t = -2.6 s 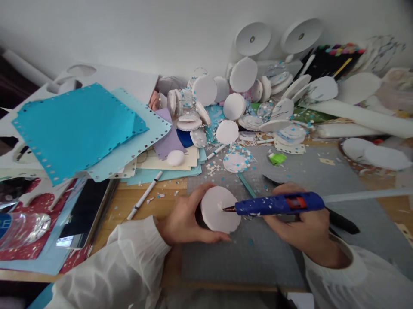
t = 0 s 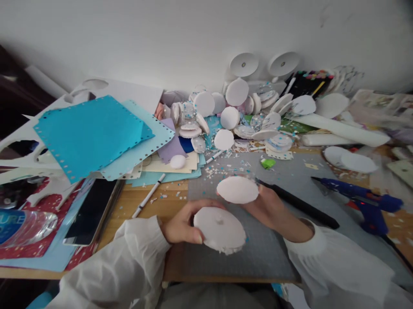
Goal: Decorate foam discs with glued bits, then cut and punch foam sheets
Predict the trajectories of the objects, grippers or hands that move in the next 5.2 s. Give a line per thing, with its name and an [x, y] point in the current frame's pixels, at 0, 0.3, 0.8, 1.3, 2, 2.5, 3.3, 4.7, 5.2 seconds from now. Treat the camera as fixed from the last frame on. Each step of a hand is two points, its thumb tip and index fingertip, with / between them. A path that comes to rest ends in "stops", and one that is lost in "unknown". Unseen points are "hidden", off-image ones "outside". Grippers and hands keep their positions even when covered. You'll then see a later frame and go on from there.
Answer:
plain white foam disc: [219, 228] [220, 229] [221, 227] [220, 240] [212, 187] [220, 193] [222, 202] [174, 125] hidden
foam disc with blue-dotted wire decoration: [237, 190] [231, 206] [226, 211] [225, 217] [221, 200] [221, 205] [223, 212] [174, 112] [173, 102]
left hand: [200, 242]/[226, 212] [198, 231]/[228, 218] [198, 214]/[213, 234] [209, 239]/[226, 212] [219, 221]/[213, 175] [210, 211]/[214, 186] [211, 215]/[217, 199] [169, 104]/[173, 104] unknown
right hand: [257, 182]/[229, 180] [254, 211]/[228, 186] [249, 222]/[221, 190] [249, 241]/[221, 188] [228, 201]/[225, 189] [230, 208]/[226, 190] [231, 217]/[226, 201] unknown

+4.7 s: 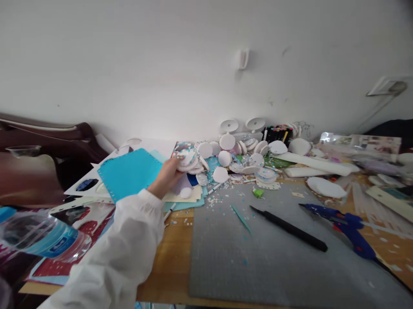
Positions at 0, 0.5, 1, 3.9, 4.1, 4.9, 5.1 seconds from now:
foam disc with blue-dotted wire decoration: [187, 157] [186, 152] [186, 147] stops
light blue punched sheet: [159, 160] [159, 160] [159, 160] [255, 273] [246, 291] [217, 273] [219, 278]

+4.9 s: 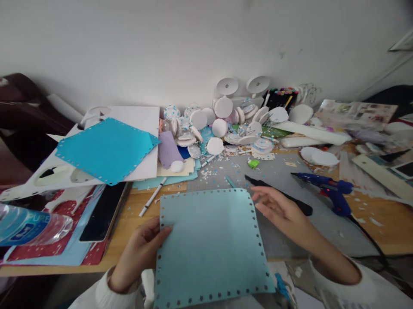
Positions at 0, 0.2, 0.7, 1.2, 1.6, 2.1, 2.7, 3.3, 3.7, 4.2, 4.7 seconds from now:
light blue punched sheet: [212, 245] [213, 248] [216, 260] [224, 240] [212, 253] [214, 249] [213, 247] [215, 261] [215, 251] [206, 254] [196, 246]
left hand: [176, 227]/[178, 225] [175, 230]/[178, 229] [189, 216]/[194, 219] [179, 232]/[180, 216] [194, 200]/[198, 198] [198, 202]/[200, 204] [196, 212]/[201, 207] [212, 229]/[208, 204] [199, 231]/[192, 204] [190, 221]/[188, 197] [214, 258]/[213, 215]
right hand: [258, 205]/[251, 190] [251, 200]/[247, 194] [259, 221]/[252, 219] [261, 202]/[254, 203] [225, 197]/[226, 205] [227, 203]/[224, 206] [233, 212]/[222, 205] [214, 222]/[205, 205] [238, 227]/[227, 208] [241, 229]/[231, 212] [243, 227]/[235, 211]

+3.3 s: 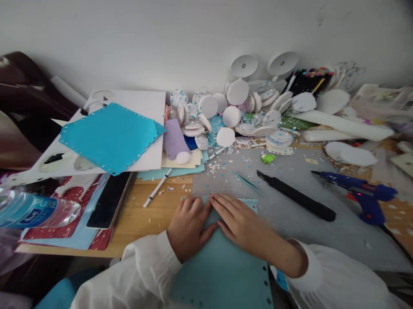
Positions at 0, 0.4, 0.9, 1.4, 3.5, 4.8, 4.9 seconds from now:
light blue punched sheet: [221, 262] [221, 252] [211, 255] [200, 245] [211, 242] stops
black utility knife: [297, 196] [297, 196] [297, 196] [297, 196] [307, 248] [308, 214] [310, 212]
left hand: [217, 226]/[214, 199] [204, 227]/[197, 198] [195, 215]/[193, 191] [219, 256]/[220, 211] [237, 227]/[245, 194] unknown
right hand: [220, 219]/[211, 201] [245, 226]/[235, 205] [249, 229]/[240, 210] [252, 227]/[244, 210] [315, 252]/[286, 235] [302, 227]/[297, 214] [307, 222]/[302, 210]

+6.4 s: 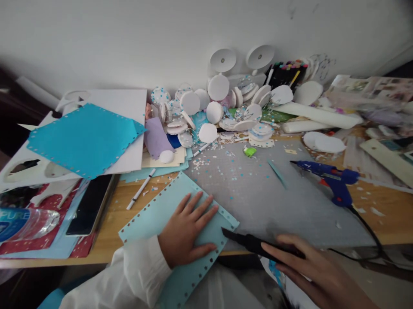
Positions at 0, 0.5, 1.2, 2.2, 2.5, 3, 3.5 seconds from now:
light blue punched sheet: [176, 233] [176, 227] [179, 226] [175, 232] [177, 234] [174, 235] [172, 236]
black utility knife: [261, 246] [263, 234] [259, 235] [246, 214] [245, 217] [234, 195] [250, 171]
left hand: [216, 250]/[221, 209] [216, 252]/[218, 207] [207, 264]/[214, 206] [201, 269]/[210, 204] [199, 261]/[208, 201] [199, 261]/[209, 202] [201, 258]/[209, 207]
right hand: [282, 264]/[264, 245] [282, 253]/[265, 233] [278, 246]/[259, 233] [259, 221]/[241, 213] [259, 222]/[241, 215] [244, 202]/[230, 194] [255, 181]/[248, 169]

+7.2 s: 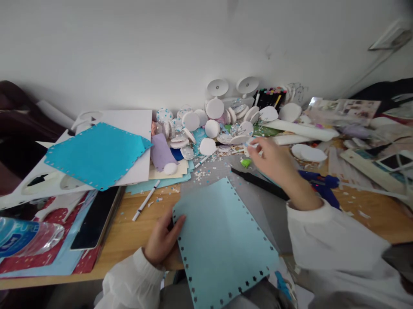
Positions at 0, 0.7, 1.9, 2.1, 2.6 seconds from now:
small green paper punch: [246, 162] [233, 163] [213, 180] [211, 185] [215, 186]
left hand: [185, 218]/[187, 213] [186, 220]/[190, 216] [194, 201]/[189, 196] [192, 199]/[191, 197] [199, 195]/[194, 202]
right hand: [245, 151]/[246, 148] [236, 162]/[234, 158] [211, 186]/[209, 177] [209, 194]/[206, 181] [212, 196]/[209, 184]

